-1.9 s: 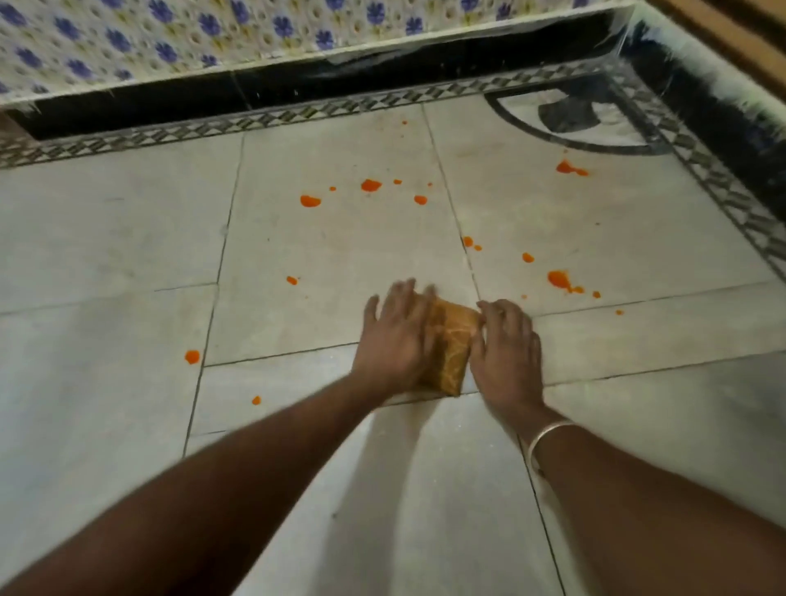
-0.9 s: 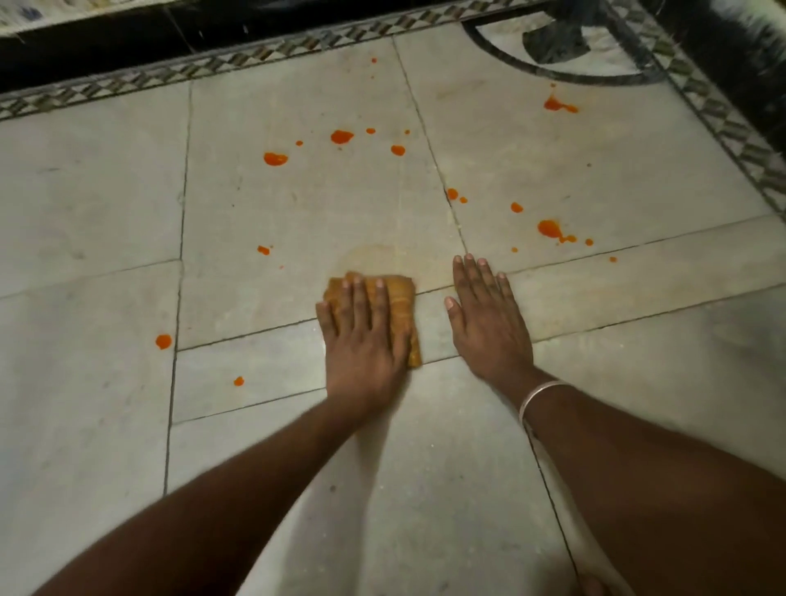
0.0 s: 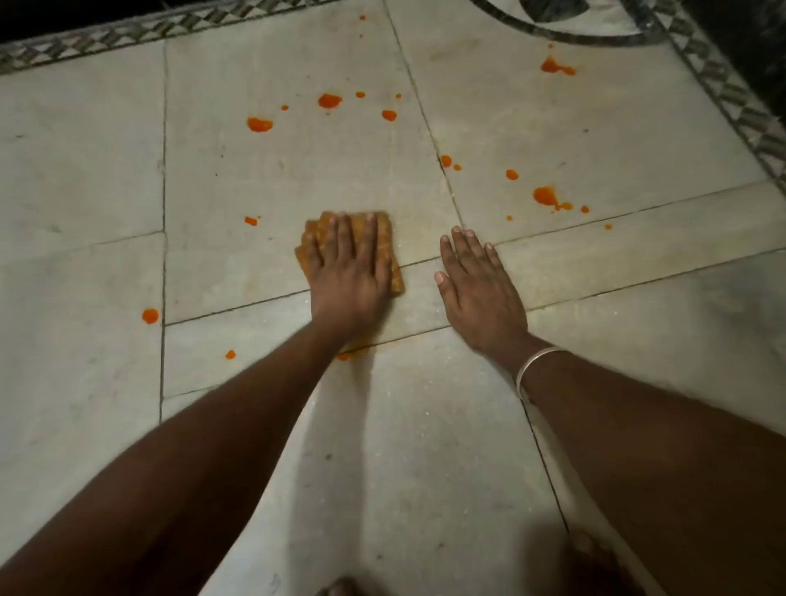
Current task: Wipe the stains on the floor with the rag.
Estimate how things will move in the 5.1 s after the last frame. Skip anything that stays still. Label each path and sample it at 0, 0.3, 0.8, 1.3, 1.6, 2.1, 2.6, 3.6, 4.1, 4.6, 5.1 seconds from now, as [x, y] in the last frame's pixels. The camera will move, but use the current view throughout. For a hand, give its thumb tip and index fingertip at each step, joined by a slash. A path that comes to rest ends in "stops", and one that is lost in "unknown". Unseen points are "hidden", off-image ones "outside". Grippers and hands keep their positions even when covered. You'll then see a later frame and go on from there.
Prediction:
orange patterned rag: [350, 253] [388, 277] [369, 339] [366, 361] [301, 356] [307, 349] [290, 334] [253, 370] [238, 375] [234, 382] [199, 346]
left hand: [385, 255]/[366, 215] [428, 278]/[411, 235] [410, 343]/[392, 295] [407, 367]/[389, 315] [338, 357]/[312, 311] [351, 347]/[308, 302] [292, 313]/[282, 323] [295, 352]/[252, 320] [276, 355]/[223, 331] [269, 364]/[216, 345] [245, 366]/[203, 332]
right hand: [443, 272]/[449, 236] [442, 275]/[448, 241] [415, 293]/[425, 253] [416, 313]/[423, 269] [419, 313]/[426, 272] [418, 313]/[424, 269] [394, 305]/[403, 275] [306, 314]/[308, 273] stops

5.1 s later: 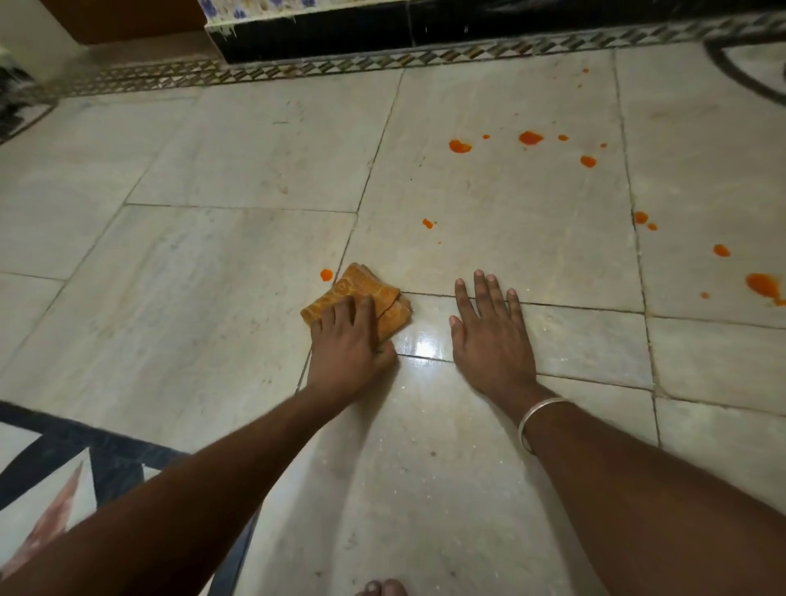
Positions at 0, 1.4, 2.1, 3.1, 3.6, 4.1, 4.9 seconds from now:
orange patterned rag: [357, 310] [360, 269] [323, 275] [443, 233] [443, 229] [431, 246] [402, 230]
left hand: [386, 341]/[363, 300] [391, 258]/[373, 229] [354, 259]/[326, 239] [418, 206]/[420, 210] [479, 234]/[461, 201] [465, 247]/[438, 214] [429, 230]/[410, 203]
right hand: [457, 316]/[466, 283] [439, 295]/[451, 261] [440, 293]/[453, 259] [491, 265]/[508, 240] [483, 266]/[502, 239] stops

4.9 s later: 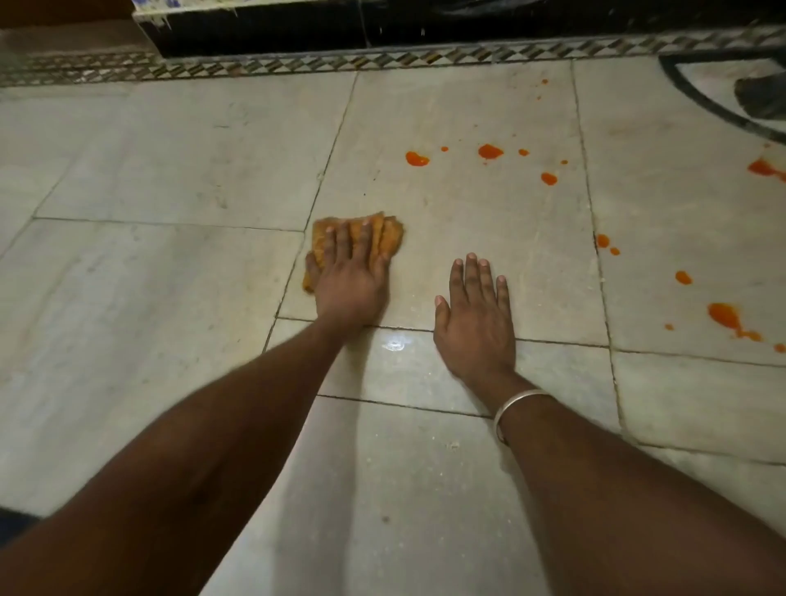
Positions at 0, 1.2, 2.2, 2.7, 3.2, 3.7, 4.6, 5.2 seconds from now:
orange patterned rag: [352, 254] [437, 339] outside outside outside outside [711, 296] [697, 314]
left hand: [383, 255]/[362, 224] [439, 291]/[454, 326] outside outside/[757, 267] outside/[784, 284] outside outside/[753, 259] [768, 324]/[731, 271]
right hand: [443, 297]/[463, 263] [482, 281]/[465, 288] outside outside outside outside outside outside

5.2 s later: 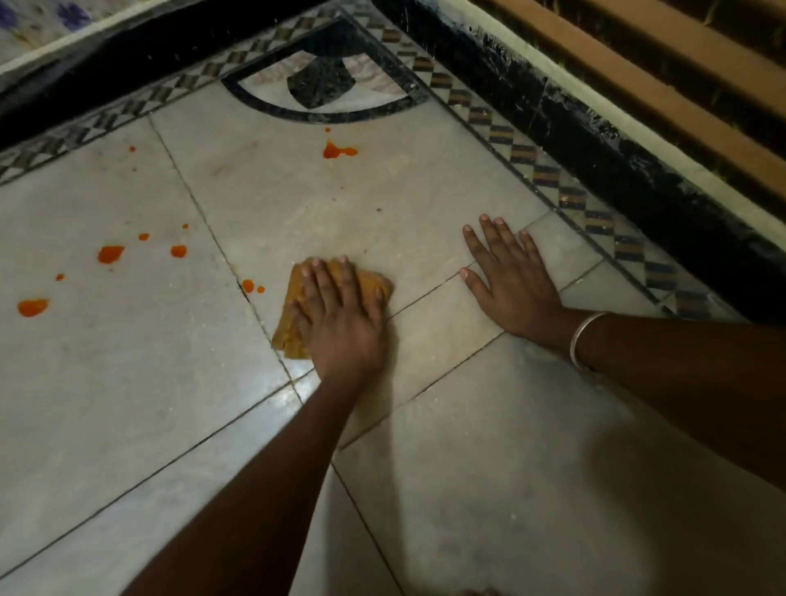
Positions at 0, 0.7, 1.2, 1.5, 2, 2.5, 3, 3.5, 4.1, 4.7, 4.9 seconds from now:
orange patterned rag: [332, 310] [371, 343] [340, 363] [330, 362] [284, 288] [247, 285] [264, 280] [272, 283] [255, 287] [242, 296] [234, 359]
left hand: [371, 290]/[335, 260] [423, 328]/[384, 290] [400, 344]/[343, 309] [370, 395]/[366, 372] [233, 264]/[244, 269] [270, 269]/[241, 242] [288, 266]/[257, 239] [298, 271]/[266, 242] [279, 275]/[247, 246] [266, 281]/[231, 256] [260, 341]/[213, 319]
right hand: [467, 268]/[473, 228] [466, 270]/[471, 228] [466, 269]/[471, 228] [461, 268]/[468, 231] [355, 264]/[353, 225] [340, 281]/[340, 241] stops

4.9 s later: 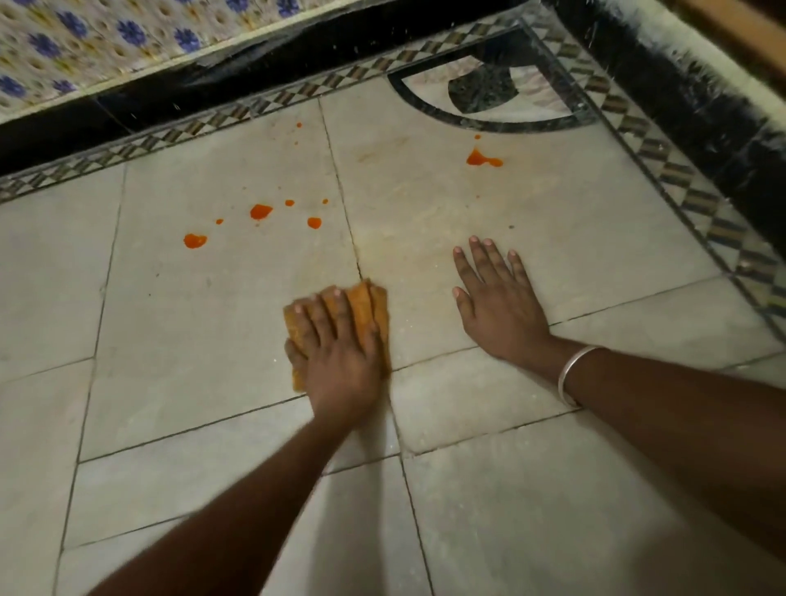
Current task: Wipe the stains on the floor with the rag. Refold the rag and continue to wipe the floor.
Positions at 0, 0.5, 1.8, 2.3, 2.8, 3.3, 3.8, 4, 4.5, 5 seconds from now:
orange patterned rag: [339, 334] [327, 312] [372, 151] outside [324, 60] [417, 71] [435, 82] [415, 67] outside [296, 92]
left hand: [366, 326]/[331, 293] [351, 299]/[319, 274] [365, 101]/[353, 118] outside outside outside/[379, 32] [387, 9]/[391, 53] [409, 40]/outside outside outside
right hand: [460, 289]/[465, 250] [460, 289]/[463, 252] [392, 150]/[390, 153] outside [329, 35]/[334, 34] outside outside/[437, 24] outside/[438, 15] outside [327, 26]/outside

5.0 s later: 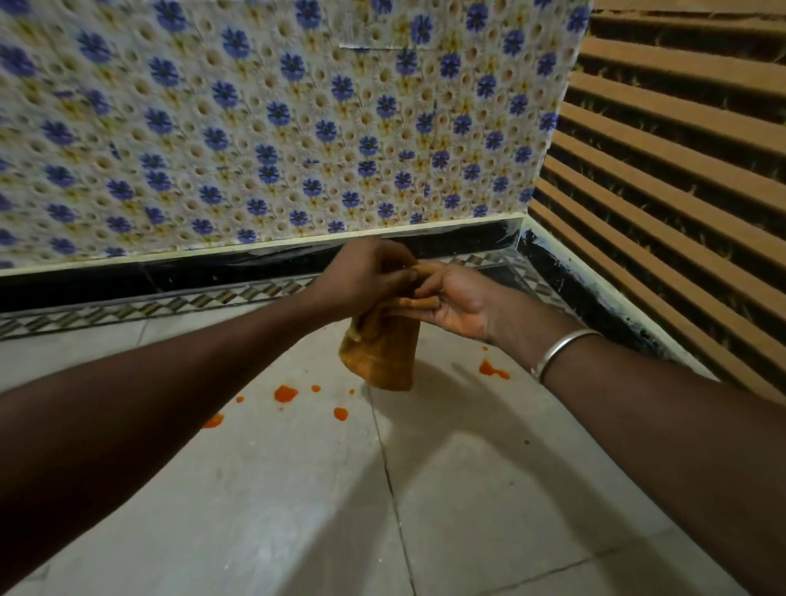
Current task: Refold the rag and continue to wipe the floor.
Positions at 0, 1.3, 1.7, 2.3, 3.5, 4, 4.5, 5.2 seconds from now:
orange patterned rag: [382, 338] [367, 329] [359, 278] [358, 307] [347, 403] [335, 388] [328, 392] [337, 438]
left hand: [413, 270]/[418, 267] [360, 293]/[368, 283] [316, 277]/[343, 264] [317, 266]/[335, 268] [347, 431]/[351, 408] [357, 385]/[359, 357] [347, 393]/[349, 366] [371, 435]/[350, 400]
right hand: [418, 301]/[391, 270] [394, 265]/[388, 272] [397, 266]/[386, 240] [393, 270]/[383, 261] [392, 379]/[390, 360] [379, 401]/[394, 375] [389, 404]/[395, 377] [384, 406]/[392, 377]

